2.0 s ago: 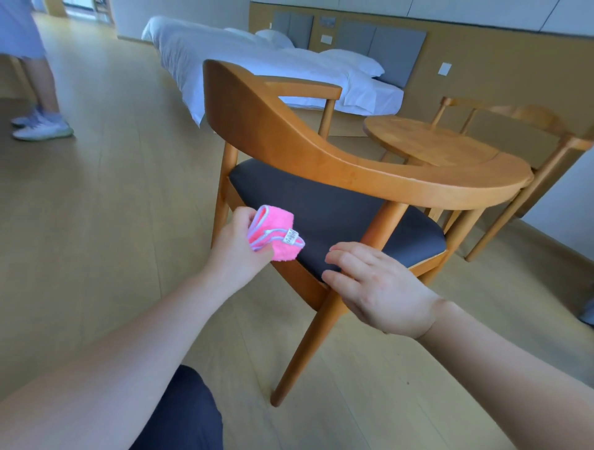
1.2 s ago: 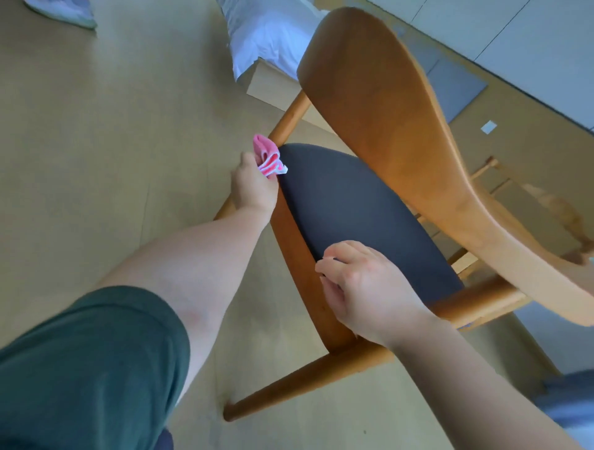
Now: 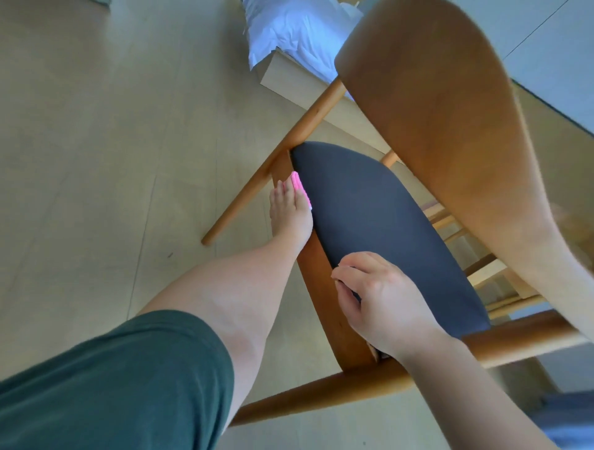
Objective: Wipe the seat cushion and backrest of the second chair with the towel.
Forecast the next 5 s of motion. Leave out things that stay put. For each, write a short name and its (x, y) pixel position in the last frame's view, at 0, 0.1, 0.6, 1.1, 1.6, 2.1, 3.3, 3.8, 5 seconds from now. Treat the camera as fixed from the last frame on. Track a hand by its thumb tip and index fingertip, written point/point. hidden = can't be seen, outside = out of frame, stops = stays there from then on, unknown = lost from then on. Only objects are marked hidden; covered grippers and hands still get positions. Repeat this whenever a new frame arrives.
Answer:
pink towel: (298, 187) (303, 203) (349, 312) (340, 295) (295, 196) (288, 158) (347, 328) (312, 247) (294, 192)
left hand: (297, 186)/(287, 175) (302, 202)/(290, 191) (353, 326)/(331, 292) (350, 308)/(328, 276) (299, 196)/(284, 184) (289, 160)/(279, 150) (354, 339)/(328, 305) (322, 254)/(300, 234) (296, 189)/(283, 181)
right hand: (346, 283)/(339, 288) (356, 291)/(348, 297) (411, 386)/(404, 391) (404, 354)/(398, 360) (361, 254)/(355, 248) (350, 245)/(343, 239) outside (472, 409)/(458, 405) (391, 324)/(381, 318)

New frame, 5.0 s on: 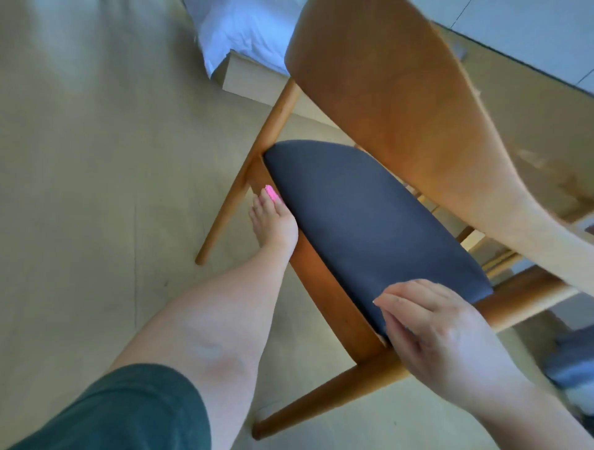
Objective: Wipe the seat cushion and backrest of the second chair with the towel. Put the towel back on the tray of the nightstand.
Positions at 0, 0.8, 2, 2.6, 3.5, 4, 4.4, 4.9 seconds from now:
pink towel: (273, 196) (337, 317) outside hidden outside outside hidden hidden
left hand: (274, 193)/(261, 187) (342, 320)/(322, 296) outside unknown
right hand: (391, 312)/(380, 308) (478, 392)/(460, 385) outside unknown

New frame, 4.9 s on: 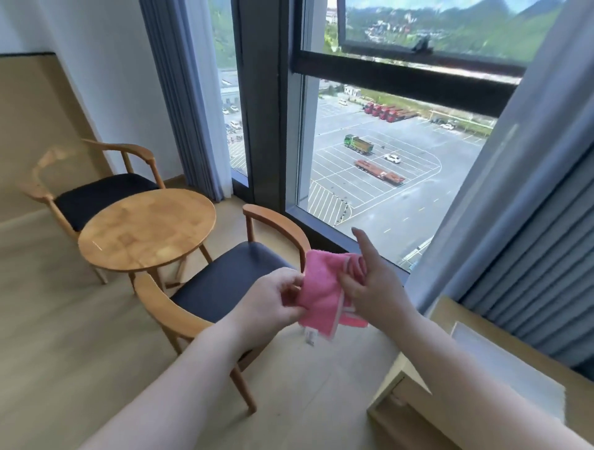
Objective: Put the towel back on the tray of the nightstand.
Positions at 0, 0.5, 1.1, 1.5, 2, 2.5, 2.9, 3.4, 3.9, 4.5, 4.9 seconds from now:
pink towel: (328, 290) (148, 378) (177, 406) (189, 410) (208, 376) (221, 360) (215, 345) (222, 362) (221, 362) (169, 326) (170, 327)
left hand: (311, 312)/(320, 291) (143, 371)/(142, 366) (170, 400)/(170, 382) (186, 405)/(187, 399) (184, 387)/(187, 379) (177, 389)/(184, 378) (172, 387)/(180, 378) (172, 394)/(183, 380) (157, 396)/(169, 385) (138, 379)/(149, 368) (144, 381)/(154, 368)
right hand: (340, 272)/(347, 227) (116, 399)/(139, 387) (184, 411)/(185, 408) (185, 408)/(186, 401) (208, 379)/(211, 370) (229, 372)/(216, 360) (221, 355)/(213, 342) (233, 374)/(217, 363) (229, 378)/(215, 366) (178, 340)/(165, 329) (177, 340)/(168, 330)

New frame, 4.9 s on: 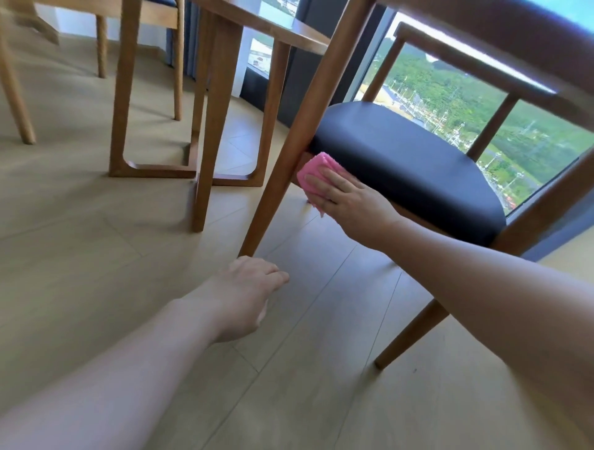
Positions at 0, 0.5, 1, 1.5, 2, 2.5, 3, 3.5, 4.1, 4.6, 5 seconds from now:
pink towel: (318, 177) (447, 250) (387, 219) (304, 172) (342, 42) (309, 73) (276, 160) (316, 44) (302, 87) (287, 209) (325, 258)
left hand: (272, 290)/(297, 261) (346, 315)/(371, 282) (290, 296)/(312, 261) (222, 272)/(238, 230) (237, 251)/(256, 215) (218, 255)/(235, 215) (198, 268)/(216, 230) (255, 241)/(266, 202) (262, 250)/(276, 218) (238, 251)/(246, 218) (343, 264)/(328, 248)
right hand: (335, 209)/(308, 186) (475, 283)/(439, 260) (408, 253)/(380, 228) (313, 211)/(295, 182) (354, 66)/(335, 50) (292, 126)/(289, 89) (277, 195)/(257, 173) (319, 69)/(318, 51) (321, 112)/(300, 93) (304, 222)/(274, 214) (342, 252)/(316, 237)

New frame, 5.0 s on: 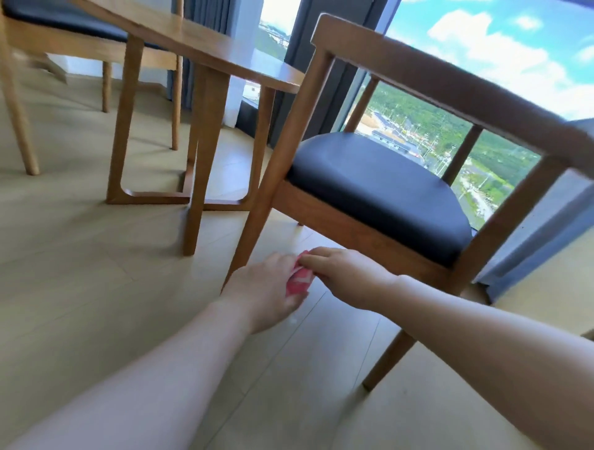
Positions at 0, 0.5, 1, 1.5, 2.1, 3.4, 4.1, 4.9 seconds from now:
pink towel: (300, 276) (428, 149) hidden hidden hidden hidden hidden outside
left hand: (315, 282)/(303, 267) (455, 127)/(449, 141) unknown
right hand: (317, 271)/(292, 258) (444, 125)/(435, 153) unknown

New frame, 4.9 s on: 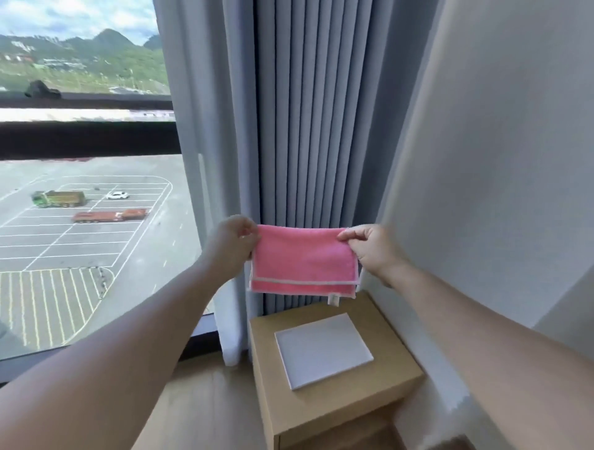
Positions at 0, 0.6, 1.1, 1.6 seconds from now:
pink towel: (303, 261) (316, 316) (317, 352) (316, 353)
left hand: (254, 234)/(258, 234) (292, 322)/(290, 302) (296, 361)/(293, 343) (296, 358)/(296, 348)
right hand: (348, 241)/(335, 240) (343, 305)/(333, 298) (333, 340)/(323, 334) (337, 348)/(327, 335)

